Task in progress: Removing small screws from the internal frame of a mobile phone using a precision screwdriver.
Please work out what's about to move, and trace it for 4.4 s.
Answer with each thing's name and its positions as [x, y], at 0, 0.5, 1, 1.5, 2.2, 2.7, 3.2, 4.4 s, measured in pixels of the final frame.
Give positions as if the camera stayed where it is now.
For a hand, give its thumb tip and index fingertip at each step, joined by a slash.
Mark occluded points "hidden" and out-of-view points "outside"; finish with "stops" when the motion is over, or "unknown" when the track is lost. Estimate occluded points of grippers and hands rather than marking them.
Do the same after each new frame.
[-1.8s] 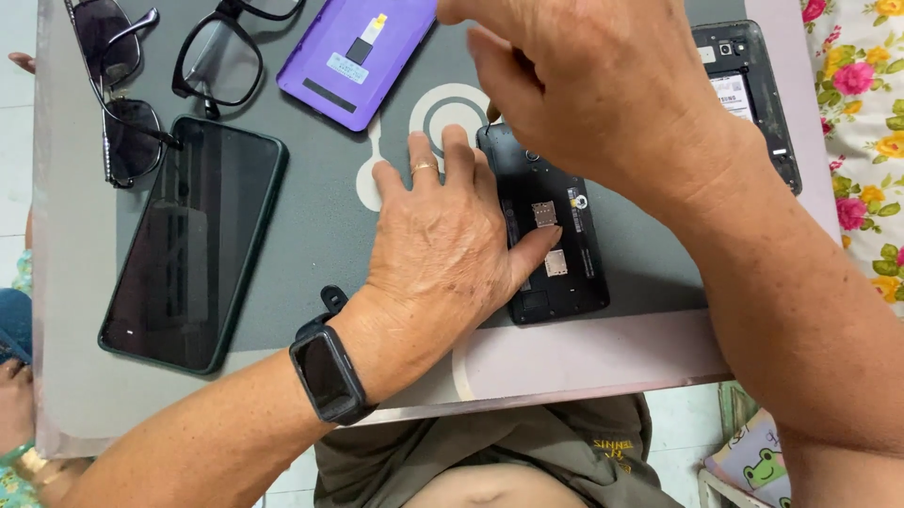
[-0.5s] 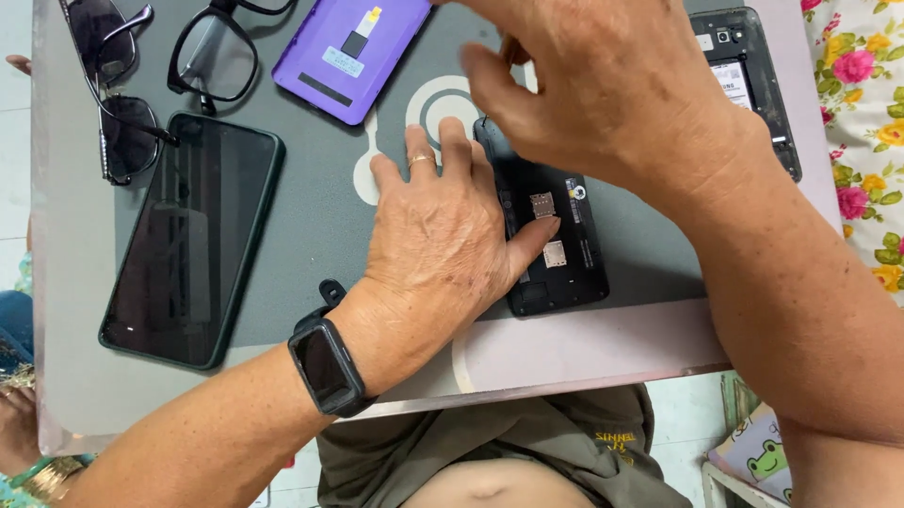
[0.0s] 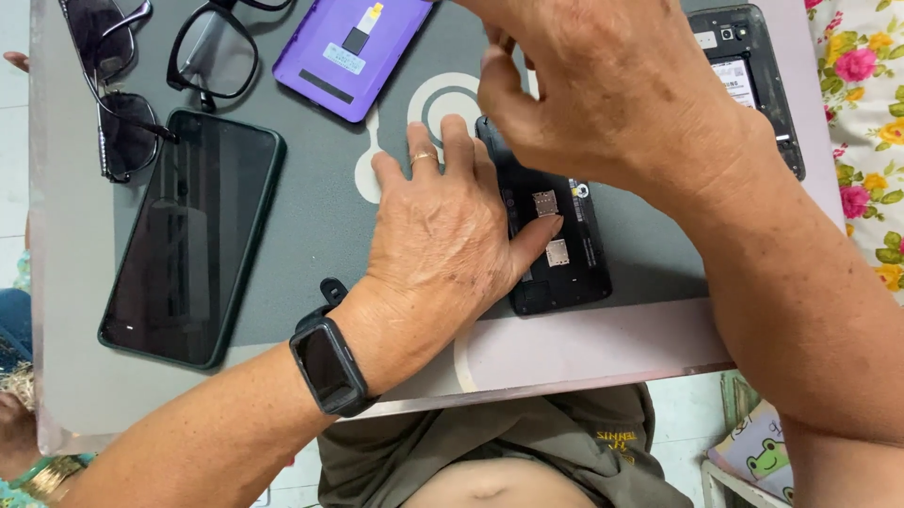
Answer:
right hand: [510, 51]/[499, 29] [473, 38]/[533, 39] [520, 75]/[514, 53] [513, 58]/[526, 57] [521, 40]/[504, 35] [522, 43]/[541, 57] [523, 58]/[521, 62] [494, 63]/[524, 48]

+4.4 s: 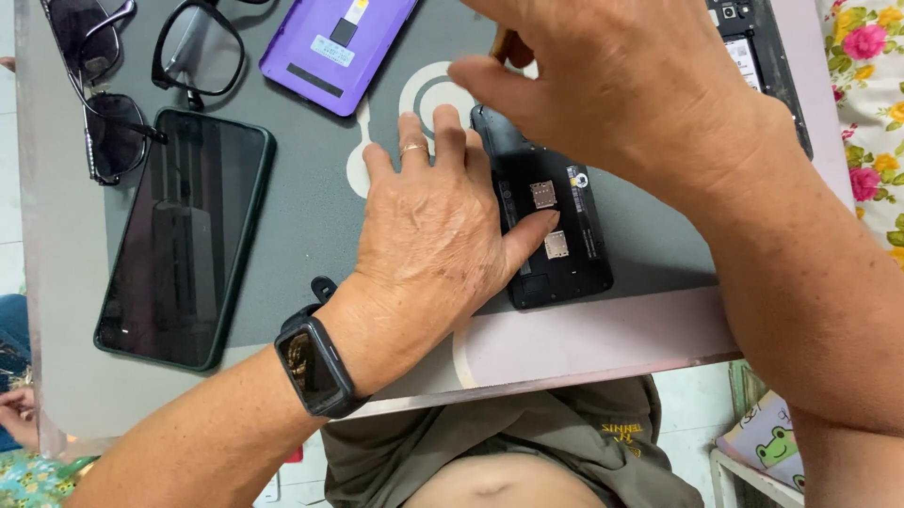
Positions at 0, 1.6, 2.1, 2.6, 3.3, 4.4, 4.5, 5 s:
gold precision screwdriver: [500, 45] [508, 44] [508, 44] [512, 45] [634, 137] [586, 138] [585, 138] [537, 113]
left hand: [553, 217]/[455, 139] [551, 215]/[455, 135] [551, 215]/[455, 139] [548, 216]/[454, 142] [484, 111]/[446, 119] [501, 134]/[456, 100] [500, 132]/[455, 101] [499, 133]/[469, 65]
right hand: [483, 51]/[511, 34] [516, 34]/[509, 30] [518, 15]/[509, 28] [518, 23]/outside [608, 103]/[618, 27] [558, 111]/[560, 65] [561, 111]/[553, 72] [521, 107]/[466, 88]

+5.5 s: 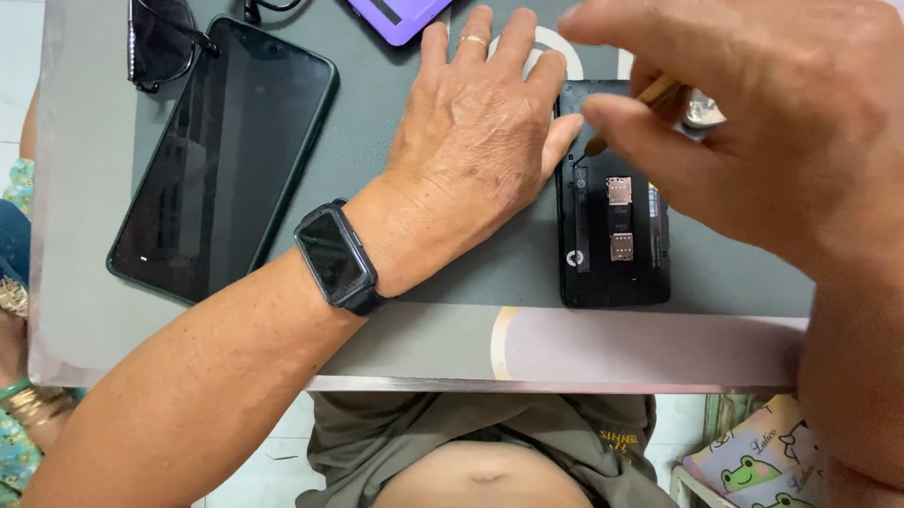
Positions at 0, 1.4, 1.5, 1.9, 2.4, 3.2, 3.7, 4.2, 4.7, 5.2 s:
gold precision screwdriver: [641, 103] [663, 124] [654, 132] [653, 130] [640, 145] [631, 136] [627, 139] [623, 142] [619, 145] [627, 144]
left hand: [576, 115]/[540, 67] [574, 119]/[543, 64] [571, 119]/[548, 56] [572, 121]/[554, 50] [570, 120]/[546, 66] [565, 115]/[548, 57] [566, 118]/[553, 38] [566, 107]/[537, 67] stops
right hand: [600, 92]/[583, 48] [617, 103]/[606, 35] [609, 110]/[594, 53] [603, 123]/[575, 82] [633, 125]/[566, 107] [580, 109]/[564, 83] unknown

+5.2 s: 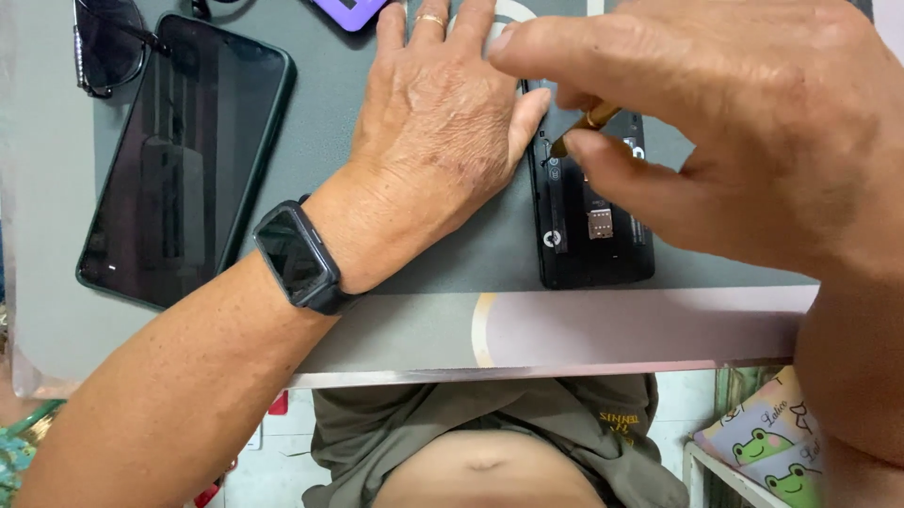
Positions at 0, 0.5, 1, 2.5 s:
left hand: [546, 91]/[504, 48] [546, 95]/[504, 46] [545, 98]/[515, 29] [545, 89]/[512, 26]
right hand: [564, 99]/[525, 59] [531, 89]/[523, 65] [546, 73]/[523, 58] [582, 78]/[504, 55]

